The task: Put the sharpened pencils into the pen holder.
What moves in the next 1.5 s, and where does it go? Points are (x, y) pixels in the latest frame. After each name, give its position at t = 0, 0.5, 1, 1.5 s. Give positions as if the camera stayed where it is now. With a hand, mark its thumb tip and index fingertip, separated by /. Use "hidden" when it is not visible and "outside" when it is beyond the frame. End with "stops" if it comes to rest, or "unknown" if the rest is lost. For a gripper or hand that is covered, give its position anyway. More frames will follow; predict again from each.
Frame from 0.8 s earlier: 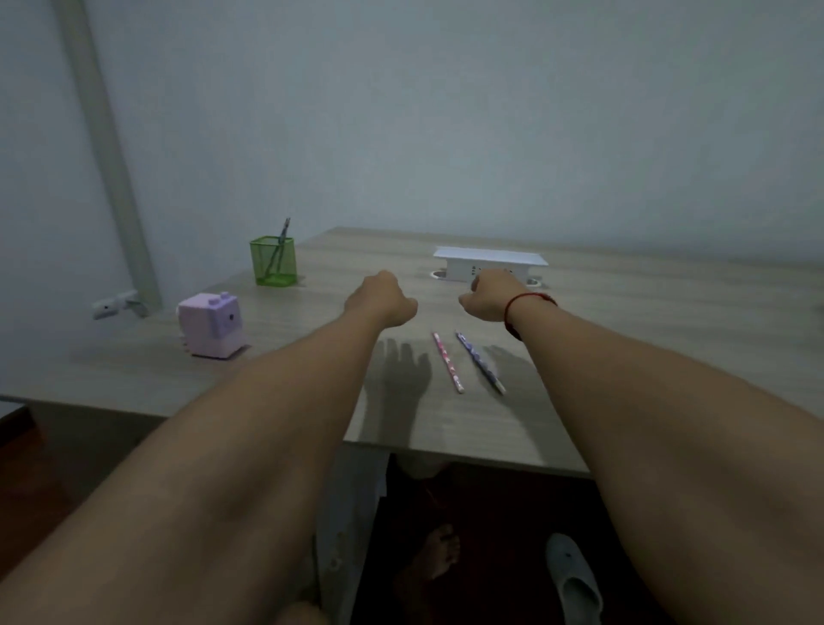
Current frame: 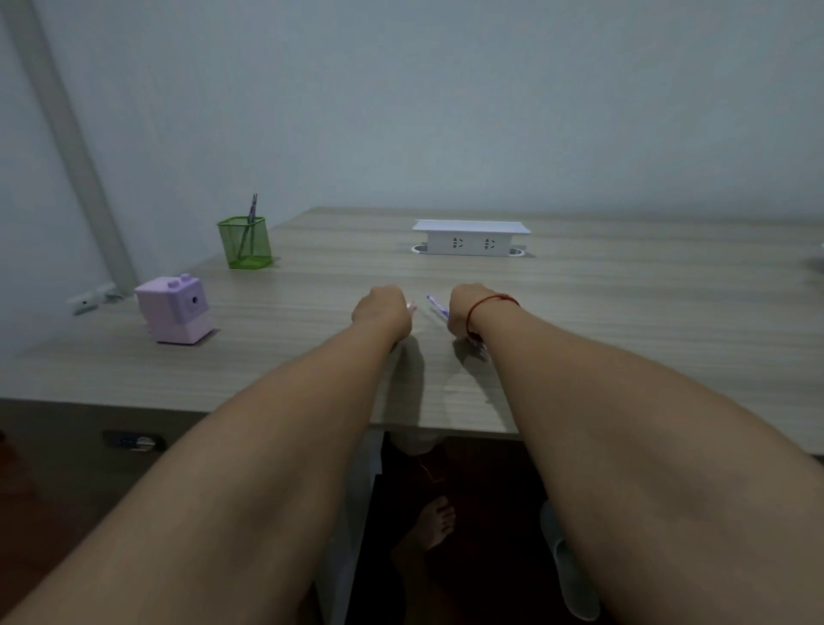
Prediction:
pink patterned pencil: (408, 312) (290, 173) (180, 170) (211, 195)
purple patterned pencil: (455, 323) (361, 206) (246, 182) (242, 204)
left hand: (401, 312)/(388, 308) (291, 196)/(289, 187) (188, 171)/(178, 169) (214, 188)/(210, 190)
right hand: (454, 310)/(461, 305) (358, 213)/(358, 196) (241, 171)/(250, 173) (239, 186)/(244, 185)

